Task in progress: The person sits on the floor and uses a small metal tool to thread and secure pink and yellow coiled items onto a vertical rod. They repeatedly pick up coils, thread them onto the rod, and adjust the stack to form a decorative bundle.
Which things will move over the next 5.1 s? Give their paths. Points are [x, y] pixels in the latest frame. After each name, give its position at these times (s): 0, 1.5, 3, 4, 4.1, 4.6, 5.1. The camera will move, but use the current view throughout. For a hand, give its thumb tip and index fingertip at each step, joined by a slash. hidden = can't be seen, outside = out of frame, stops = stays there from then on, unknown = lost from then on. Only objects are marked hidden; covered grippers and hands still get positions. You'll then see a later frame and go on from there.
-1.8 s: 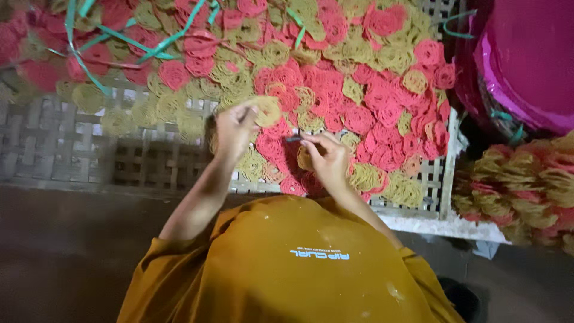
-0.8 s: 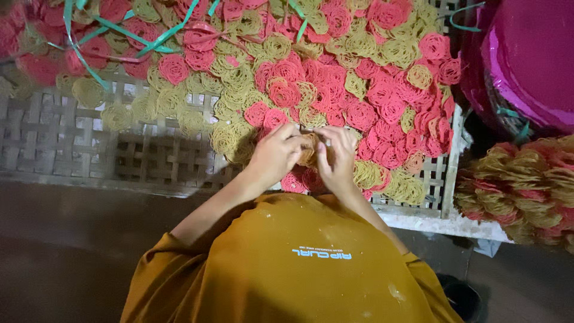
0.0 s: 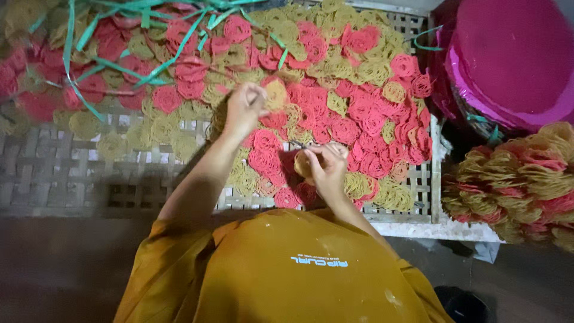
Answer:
yellow coil: [274, 94] [293, 167] hidden hidden hidden hidden hidden
pink coil: hidden hidden [274, 145] [284, 151] [288, 155] [296, 160] hidden
left hand: [266, 91]/[267, 90] [285, 153]/[288, 150] [267, 142]/[273, 131] [277, 149]/[281, 146] [276, 148]/[279, 145] [273, 120]/[274, 99] [270, 132]/[269, 127]
right hand: [306, 152]/[307, 151] [303, 164]/[300, 154] [285, 154]/[288, 152] [294, 169]/[293, 161] [301, 170]/[299, 162] [303, 155]/[306, 154] [293, 149]/[297, 149]

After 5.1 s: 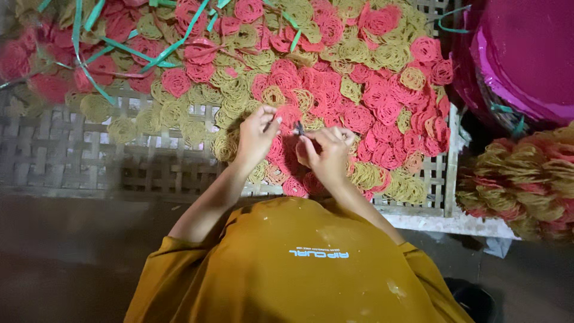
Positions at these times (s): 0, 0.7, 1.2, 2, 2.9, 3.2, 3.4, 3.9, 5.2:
thin rod strung with pink and yellow coils: [362, 174] [362, 180] [368, 186] [350, 179] [343, 184] [342, 182] [339, 182] [340, 183] [381, 183]
pink coil: [288, 118] [300, 155] [312, 165] hidden hidden hidden hidden hidden hidden
left hand: [280, 118]/[280, 113] [291, 143]/[295, 137] [312, 150]/[317, 143] [281, 173]/[285, 161] [274, 163]/[283, 162] [274, 164]/[281, 162] [274, 164]/[281, 163] [268, 160]/[274, 156] [314, 157]/[323, 158]
right hand: [303, 137]/[308, 137] [299, 148]/[305, 148] [312, 156]/[314, 151] [279, 170]/[284, 161] [413, 212]/[421, 205] [396, 203]/[404, 201] [391, 203]/[406, 200] [388, 208]/[394, 199] [483, 204]/[481, 206]

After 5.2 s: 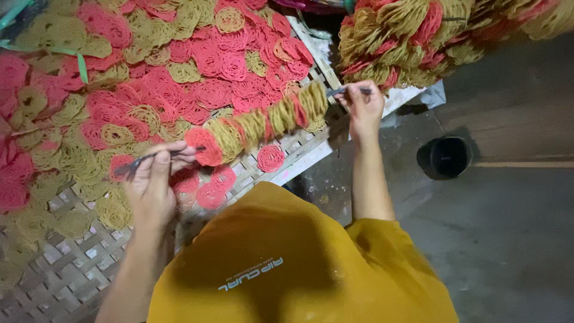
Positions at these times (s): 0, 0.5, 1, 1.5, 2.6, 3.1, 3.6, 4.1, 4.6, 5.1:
thin rod strung with pink and yellow coils: [254, 127] [259, 133] [258, 129] [255, 129] [246, 119] stops
yellow coil: hidden hidden hidden hidden [172, 143] [183, 145] [208, 145] hidden hidden hidden
yellow coil: hidden hidden hidden hidden hidden hidden hidden [108, 185] [177, 149] [178, 146]
left hand: [163, 154]/[179, 146] [180, 176]/[185, 169] [189, 176]/[193, 170] [190, 179]/[192, 178] [157, 142]/[163, 129] [181, 145]/[180, 135] [184, 138]/[179, 130] [116, 189]/[109, 175] [165, 154]/[172, 138] [175, 152]/[181, 134]
right hand: [352, 80]/[352, 82] [333, 74]/[332, 78] [210, 167]/[202, 149] [195, 178]/[192, 175] [183, 143]/[184, 140] [190, 144]/[186, 134] [202, 136]/[195, 128] [197, 135]/[194, 135] [187, 153]/[187, 148] [186, 153]/[185, 148]

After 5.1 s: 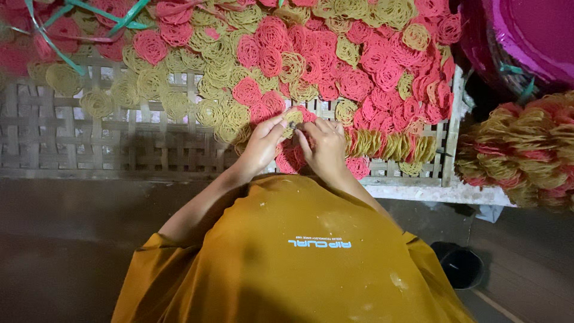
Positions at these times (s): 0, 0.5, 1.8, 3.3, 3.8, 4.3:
yellow coil: [291, 121] [296, 127] [311, 132] hidden hidden hidden
yellow coil: hidden hidden hidden [255, 111] [275, 120] [281, 120]
left hand: [284, 122]/[297, 111] [289, 129]/[292, 123] [286, 123]/[288, 119] [243, 112]/[252, 102] [265, 120]/[272, 111] [275, 123]/[279, 109]
right hand: [298, 132]/[300, 129] [299, 132]/[304, 129] [328, 134]/[326, 128] [281, 125]/[278, 121] [293, 126]/[288, 119] [291, 126]/[292, 124]

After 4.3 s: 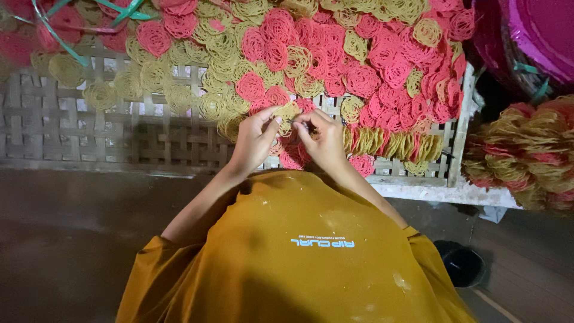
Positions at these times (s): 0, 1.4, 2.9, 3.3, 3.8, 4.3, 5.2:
thin rod strung with pink and yellow coils: [370, 141] [371, 140] [382, 145] [376, 145] [370, 142] [375, 144] [374, 145]
yellow coil: hidden [247, 133] [315, 132] [311, 134] hidden hidden hidden
yellow coil: hidden hidden hidden hidden hidden [284, 112] [297, 122]
left hand: [280, 120]/[284, 106] [240, 142]/[241, 118] [304, 120]/[311, 114] [287, 124]/[292, 104] [220, 111]/[215, 87] [272, 108]/[278, 101] [288, 121]/[297, 113]
right hand: [297, 123]/[297, 121] [305, 124]/[298, 113] [337, 126]/[332, 115] [317, 130]/[317, 119] [294, 126]/[291, 119] [303, 120]/[308, 118] [307, 123]/[311, 109]

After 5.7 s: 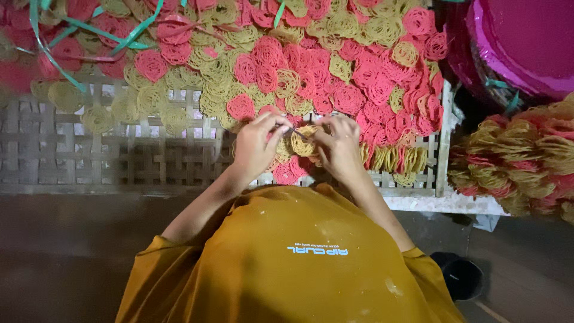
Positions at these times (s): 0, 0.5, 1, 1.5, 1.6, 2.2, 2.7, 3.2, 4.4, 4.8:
loosely wound yellow coil: [287, 83] [285, 80] [288, 110] [301, 138] [300, 138] [304, 136] [303, 138] hidden hidden hidden
yellow coil: hidden hidden hidden hidden hidden hidden [263, 87] [299, 113] [302, 142] [301, 139]
left hand: [286, 130]/[288, 125] [284, 91]/[284, 65] [283, 101]/[290, 89] [297, 124]/[305, 114] [296, 125]/[303, 118] [230, 72]/[210, 65] [257, 92]/[254, 80] [287, 128]/[292, 115] [293, 142]/[297, 137] [298, 153]/[300, 133]
right hand: [317, 143]/[312, 135] [311, 129]/[308, 127] [300, 122]/[303, 121] [302, 126]/[309, 124] [305, 128]/[312, 119] [314, 128]/[313, 125] [305, 124]/[306, 120] [300, 121]/[306, 126] [303, 138]/[303, 126] [305, 137]/[310, 125]

